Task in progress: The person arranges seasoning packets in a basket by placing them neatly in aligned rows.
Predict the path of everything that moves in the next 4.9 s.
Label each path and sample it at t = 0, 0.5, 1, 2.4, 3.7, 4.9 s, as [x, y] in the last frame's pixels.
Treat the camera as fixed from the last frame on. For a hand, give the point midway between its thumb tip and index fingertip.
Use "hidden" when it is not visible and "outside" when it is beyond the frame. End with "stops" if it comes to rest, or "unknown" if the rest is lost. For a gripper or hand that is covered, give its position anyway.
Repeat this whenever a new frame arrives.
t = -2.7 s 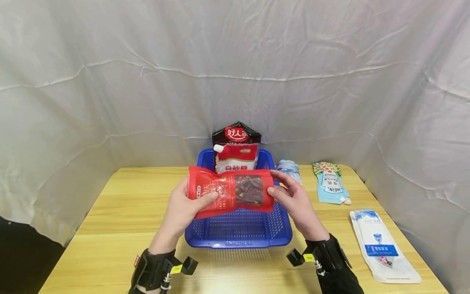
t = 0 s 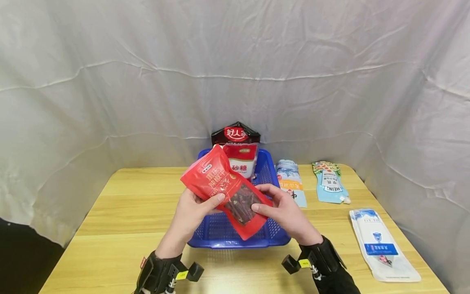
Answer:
red dried chili pouch: [227, 192] [223, 189] [233, 201] [252, 185] [250, 198] [254, 176]
left hand: [221, 188] [216, 184] [225, 192] [235, 196] [230, 207] [195, 190]
right hand: [253, 198] [258, 192] [255, 194] [262, 186] [279, 179] [269, 169]

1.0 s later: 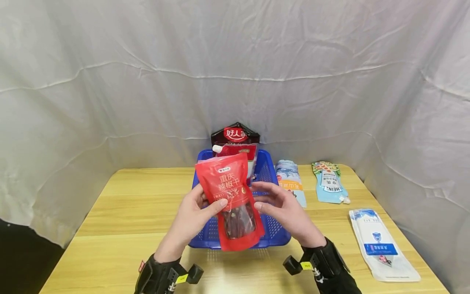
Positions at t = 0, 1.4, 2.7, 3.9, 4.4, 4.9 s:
red dried chili pouch: [233, 202] [252, 185] [249, 198] [254, 176] [241, 173] [238, 176]
left hand: [225, 192] [235, 197] [229, 207] [194, 190] [193, 198] [195, 201]
right hand: [255, 194] [261, 186] [278, 180] [268, 169] [247, 165] [240, 166]

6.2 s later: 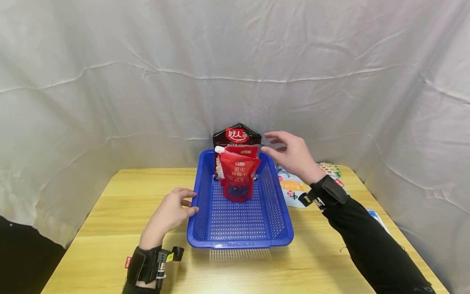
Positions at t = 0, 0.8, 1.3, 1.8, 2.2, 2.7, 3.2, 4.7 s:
light blue and orange salt pouch: [292, 185] [292, 185] [292, 185] [291, 184] [290, 183] [292, 185] [297, 187] [295, 172]
right hand: [266, 143] [304, 159] [298, 173] [296, 178] [296, 176] [299, 175] [306, 176] [309, 157]

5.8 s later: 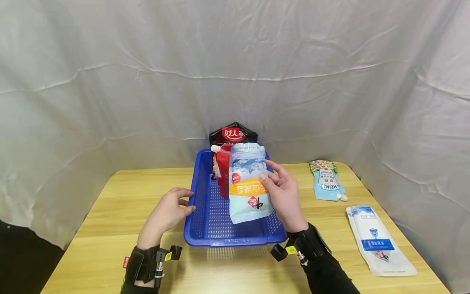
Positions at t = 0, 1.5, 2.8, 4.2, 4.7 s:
light blue and orange salt pouch: [249, 183] [241, 189] [230, 194] [231, 191] [236, 202]
left hand: [194, 200] [214, 170] [217, 174] [210, 172] [218, 183]
right hand: [265, 167] [257, 172] [245, 177] [248, 187] [253, 196]

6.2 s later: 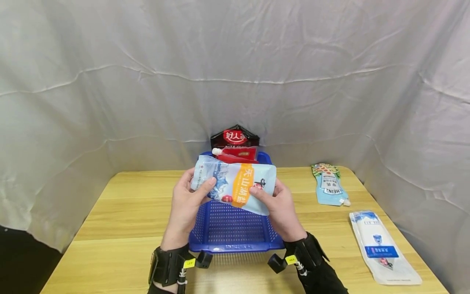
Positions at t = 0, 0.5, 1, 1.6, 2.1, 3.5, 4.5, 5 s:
light blue and orange salt pouch: [235, 185] [242, 186] [243, 194] [239, 188] [237, 179] [241, 188] [244, 180] [246, 183]
left hand: [211, 173] [215, 179] [224, 189] [218, 184] [214, 178] [229, 195] [231, 189] [235, 190]
right hand: [255, 182] [263, 181] [263, 188] [263, 180] [263, 176] [260, 182] stops

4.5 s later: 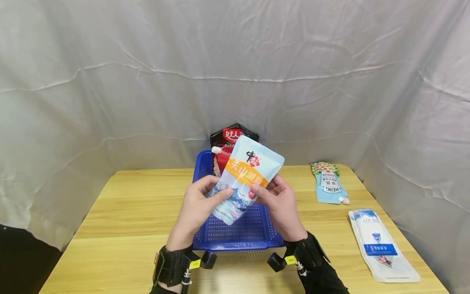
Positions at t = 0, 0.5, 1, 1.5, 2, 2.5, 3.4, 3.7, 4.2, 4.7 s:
light blue and orange salt pouch: [244, 179] [245, 182] [242, 191] [239, 191] [229, 178] [228, 181] [233, 197] [237, 206] [236, 205] [235, 193]
left hand: [231, 188] [234, 189] [234, 189] [232, 185] [221, 178] [219, 175] [226, 181] [233, 188] [229, 189] [199, 183]
right hand: [257, 177] [260, 178] [256, 183] [254, 182] [245, 187] [244, 191] [244, 194] [252, 191] [250, 192] [247, 180]

